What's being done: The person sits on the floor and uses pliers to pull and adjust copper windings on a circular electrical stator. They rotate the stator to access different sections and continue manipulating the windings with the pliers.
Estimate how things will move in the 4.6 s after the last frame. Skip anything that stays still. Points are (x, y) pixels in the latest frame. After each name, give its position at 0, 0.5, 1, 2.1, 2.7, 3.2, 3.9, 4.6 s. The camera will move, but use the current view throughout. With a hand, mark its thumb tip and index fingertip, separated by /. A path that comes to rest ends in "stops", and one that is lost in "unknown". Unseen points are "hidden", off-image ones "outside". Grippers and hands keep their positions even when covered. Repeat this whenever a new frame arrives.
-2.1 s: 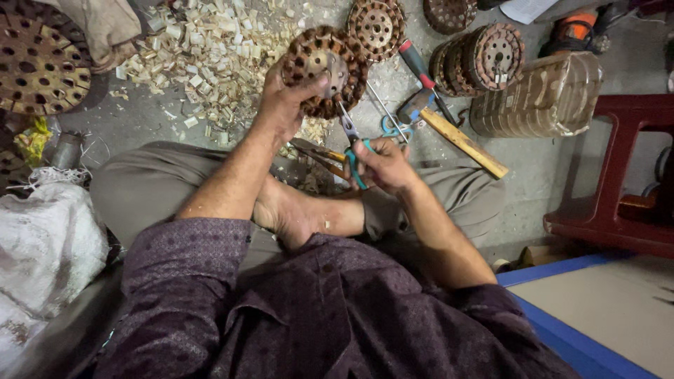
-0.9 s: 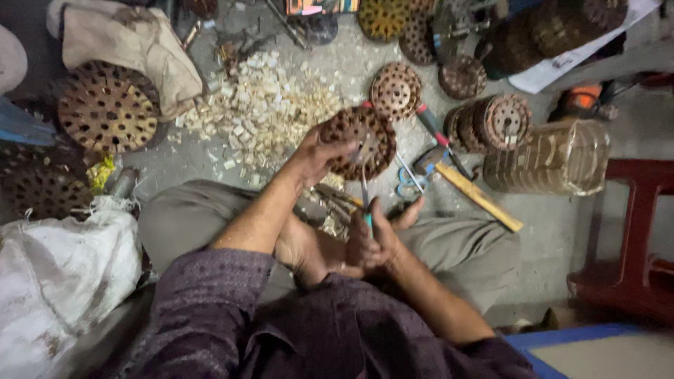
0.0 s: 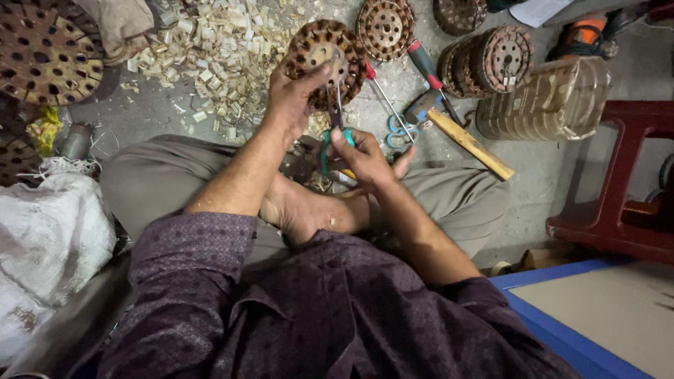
round stator with copper windings: (325, 64) (321, 61) (321, 61) (334, 74) (337, 75) (318, 62) (317, 61) (327, 67)
teal-handled needle-nose pliers: (337, 130) (348, 160) (366, 135) (354, 140) (356, 149) (338, 139) (358, 140) (355, 134)
left hand: (327, 73)/(300, 57) (323, 65)/(303, 51) (324, 66)/(295, 56) (337, 83)/(319, 58) (327, 71)/(321, 58) (321, 75)/(309, 54) (319, 68)/(304, 51) (331, 76)/(322, 61)
right hand: (337, 133)/(331, 152) (349, 167)/(338, 173) (361, 146)/(367, 155) (355, 137)/(347, 171) (371, 137)/(353, 172) (331, 137)/(334, 163) (352, 153)/(358, 155) (354, 136)/(350, 156)

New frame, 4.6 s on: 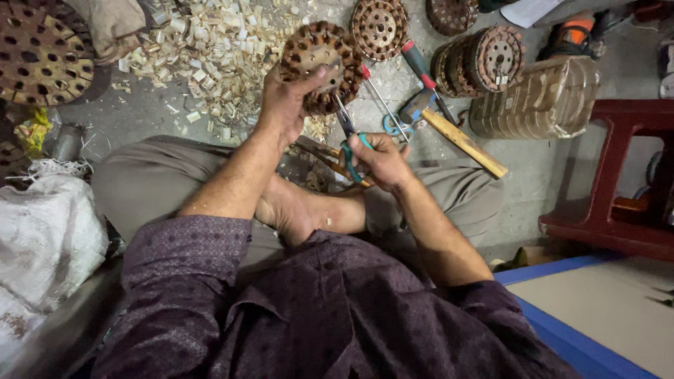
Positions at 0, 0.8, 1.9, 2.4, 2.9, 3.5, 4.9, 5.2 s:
round stator with copper windings: (321, 67) (333, 78) (311, 57) (317, 61) (317, 64) (323, 73) (339, 71) (321, 65)
teal-handled needle-nose pliers: (351, 135) (350, 154) (357, 154) (371, 137) (376, 137) (373, 135) (355, 149) (339, 138)
left hand: (325, 76)/(316, 62) (331, 89)/(326, 62) (313, 66)/(296, 48) (315, 72)/(298, 51) (315, 73)/(298, 55) (324, 79)/(308, 55) (325, 91)/(327, 57) (323, 78)/(303, 59)
right hand: (350, 137)/(346, 156) (364, 144)/(349, 181) (359, 167)/(352, 171) (366, 149)/(369, 153) (369, 150)/(384, 157) (364, 147)/(380, 157) (367, 135)/(348, 167) (332, 140)/(337, 158)

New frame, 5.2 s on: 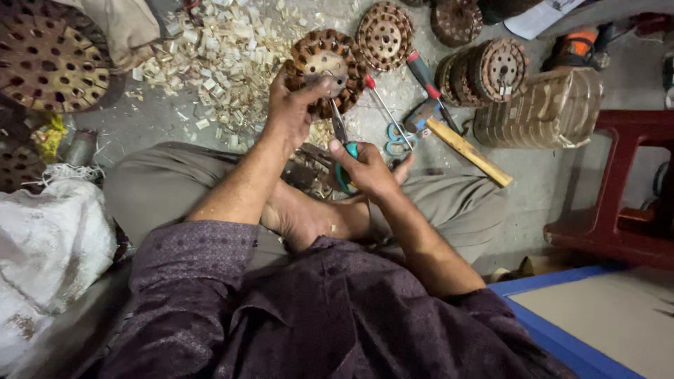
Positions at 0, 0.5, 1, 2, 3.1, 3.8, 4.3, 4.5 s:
round stator with copper windings: (325, 72) (321, 70) (324, 74) (343, 96) (325, 74) (324, 74) (334, 78) (339, 84)
teal-handled needle-nose pliers: (342, 143) (370, 151) (372, 143) (360, 164) (343, 150) (368, 145) stops
left hand: (327, 85)/(307, 66) (322, 79)/(295, 61) (328, 86)/(306, 61) (341, 106)/(339, 76) (328, 83)/(310, 64) (326, 84)/(302, 65) (334, 94)/(324, 68) (343, 95)/(336, 66)
right hand: (335, 145)/(340, 163) (363, 164)/(376, 168) (365, 154)/(379, 165) (361, 165)/(356, 194) (339, 155)/(339, 174) (364, 157)/(366, 166) (361, 147)/(356, 165) (357, 149)/(359, 166)

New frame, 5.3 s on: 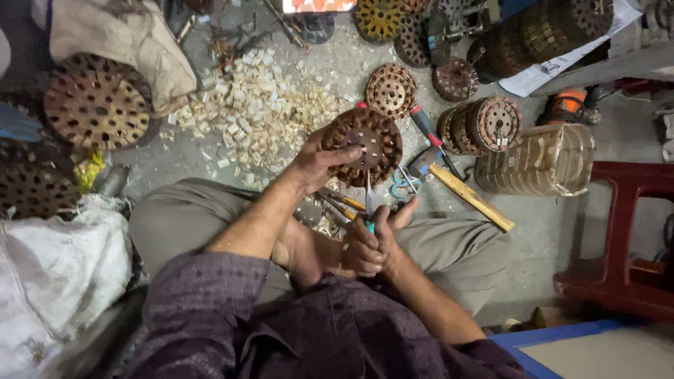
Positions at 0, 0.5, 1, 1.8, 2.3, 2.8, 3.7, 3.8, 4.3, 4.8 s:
round stator with copper windings: (362, 146) (349, 120) (333, 118) (339, 123) (351, 137) (354, 139) (348, 126) (344, 123) (340, 122) (345, 125)
teal-handled needle-nose pliers: (369, 213) (361, 191) (357, 202) (378, 183) (375, 194) (369, 197) (360, 185) (359, 183) (370, 183) (361, 178)
left hand: (355, 154)/(360, 126) (343, 137)/(342, 113) (334, 129)/(301, 116) (340, 136)/(320, 113) (350, 145)/(342, 121) (355, 151)/(349, 122) (349, 136)/(338, 119) (345, 131)/(335, 117) (340, 128)/(326, 117) (347, 134)/(336, 117)
right hand: (404, 203)/(383, 247) (370, 173)/(349, 196) (352, 214)/(346, 216) (374, 195)/(380, 202) (374, 192)/(374, 210) (372, 192)/(363, 218) (363, 182)/(356, 215) (362, 187)/(353, 207) (361, 190)/(378, 195) (354, 184)/(355, 202)

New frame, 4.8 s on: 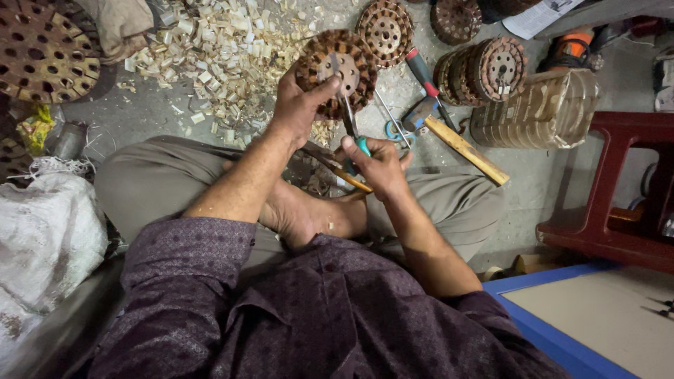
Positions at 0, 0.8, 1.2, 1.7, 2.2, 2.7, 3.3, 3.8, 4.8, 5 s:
round stator with copper windings: (336, 73) (338, 75) (329, 66) (336, 78) (341, 86) (347, 97) (343, 73) (320, 63) (322, 67) (327, 73)
teal-handled needle-nose pliers: (353, 135) (353, 147) (372, 149) (375, 142) (367, 150) (361, 169) (361, 145) (336, 138) (370, 144) (368, 138)
left hand: (339, 83)/(325, 63) (333, 87)/(322, 61) (326, 78)/(293, 61) (335, 88)/(308, 62) (342, 99)/(332, 66) (343, 107)/(343, 73) (299, 60)/(339, 60) (323, 79)/(316, 61) (322, 82)/(299, 57) (331, 87)/(310, 56)
right hand: (346, 141)/(346, 161) (349, 163)/(341, 170) (368, 163)/(376, 171) (370, 152)/(378, 171) (365, 153)/(365, 172) (369, 162)/(358, 194) (377, 132)/(362, 168) (331, 139)/(333, 163) (363, 153)/(370, 156) (363, 150)/(372, 152)

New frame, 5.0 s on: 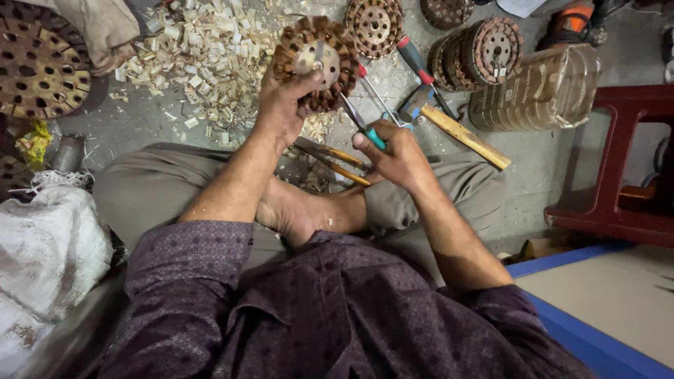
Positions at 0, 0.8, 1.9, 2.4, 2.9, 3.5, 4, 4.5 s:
round stator with copper windings: (316, 63) (329, 78) (316, 63) (312, 60) (314, 62) (328, 75) (334, 85) (347, 74)
teal-handled needle-nose pliers: (362, 127) (351, 144) (336, 139) (359, 139) (362, 140) (355, 139) (348, 154) (364, 148)
left hand: (321, 77)/(299, 48) (332, 92)/(324, 58) (322, 76)/(305, 57) (316, 74)/(293, 56) (318, 76)/(300, 55) (333, 89)/(323, 57) (331, 95)/(329, 61) (300, 74)/(341, 63)
right hand: (358, 140)/(368, 142) (353, 139)/(350, 175) (329, 142)/(336, 160) (356, 152)/(361, 158) (358, 153)/(367, 162) (354, 141)/(355, 165) (361, 149)/(349, 183) (379, 134)/(368, 172)

